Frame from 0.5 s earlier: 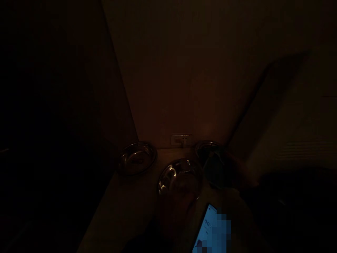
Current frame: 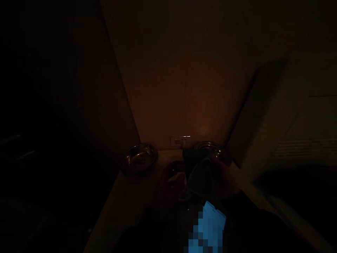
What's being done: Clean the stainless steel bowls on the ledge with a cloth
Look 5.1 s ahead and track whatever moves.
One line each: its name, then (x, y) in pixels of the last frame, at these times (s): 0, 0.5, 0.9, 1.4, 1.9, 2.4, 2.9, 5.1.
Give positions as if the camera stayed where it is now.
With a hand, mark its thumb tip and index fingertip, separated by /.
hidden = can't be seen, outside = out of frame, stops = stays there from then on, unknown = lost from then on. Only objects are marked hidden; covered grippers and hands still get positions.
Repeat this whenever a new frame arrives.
stainless steel bowl: (179, 180) (180, 183) (181, 186) (183, 190) (183, 190) (185, 188) (182, 184) (177, 182)
dark green cloth: (199, 171) (190, 179) (183, 186) (181, 177) (188, 178) (183, 176) (194, 166) (176, 170)
left hand: (182, 175)/(177, 165) (178, 170)/(175, 167) (168, 168)/(165, 165) (182, 186)/(177, 167) (178, 175)/(177, 168) (179, 175)/(176, 167) (163, 169)/(165, 170) (155, 171)/(161, 171)

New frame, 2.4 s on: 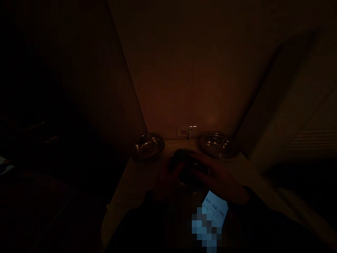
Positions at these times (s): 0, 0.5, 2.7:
stainless steel bowl: (190, 173) (187, 170) (182, 168)
dark green cloth: (187, 162) (199, 154) (182, 158)
left hand: (184, 161)/(181, 154) (169, 156)/(171, 157) (161, 158)/(168, 158)
right hand: (191, 168)/(186, 151) (199, 158)/(195, 144) (186, 162)/(180, 159)

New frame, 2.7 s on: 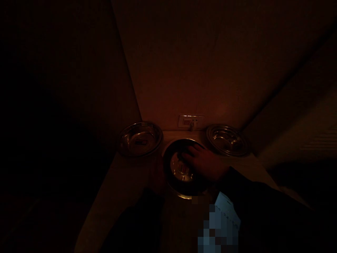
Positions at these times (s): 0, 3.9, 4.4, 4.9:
stainless steel bowl: (186, 168) (191, 170) (192, 172) (191, 174)
dark green cloth: (185, 155) (175, 179) (184, 191) (199, 196)
left hand: (160, 155)/(167, 154) (170, 158)/(173, 159) (172, 155)/(179, 157) (174, 157)/(178, 155)
right hand: (190, 161)/(183, 156) (175, 190)/(166, 181) (184, 201)/(173, 196) (206, 204)/(193, 206)

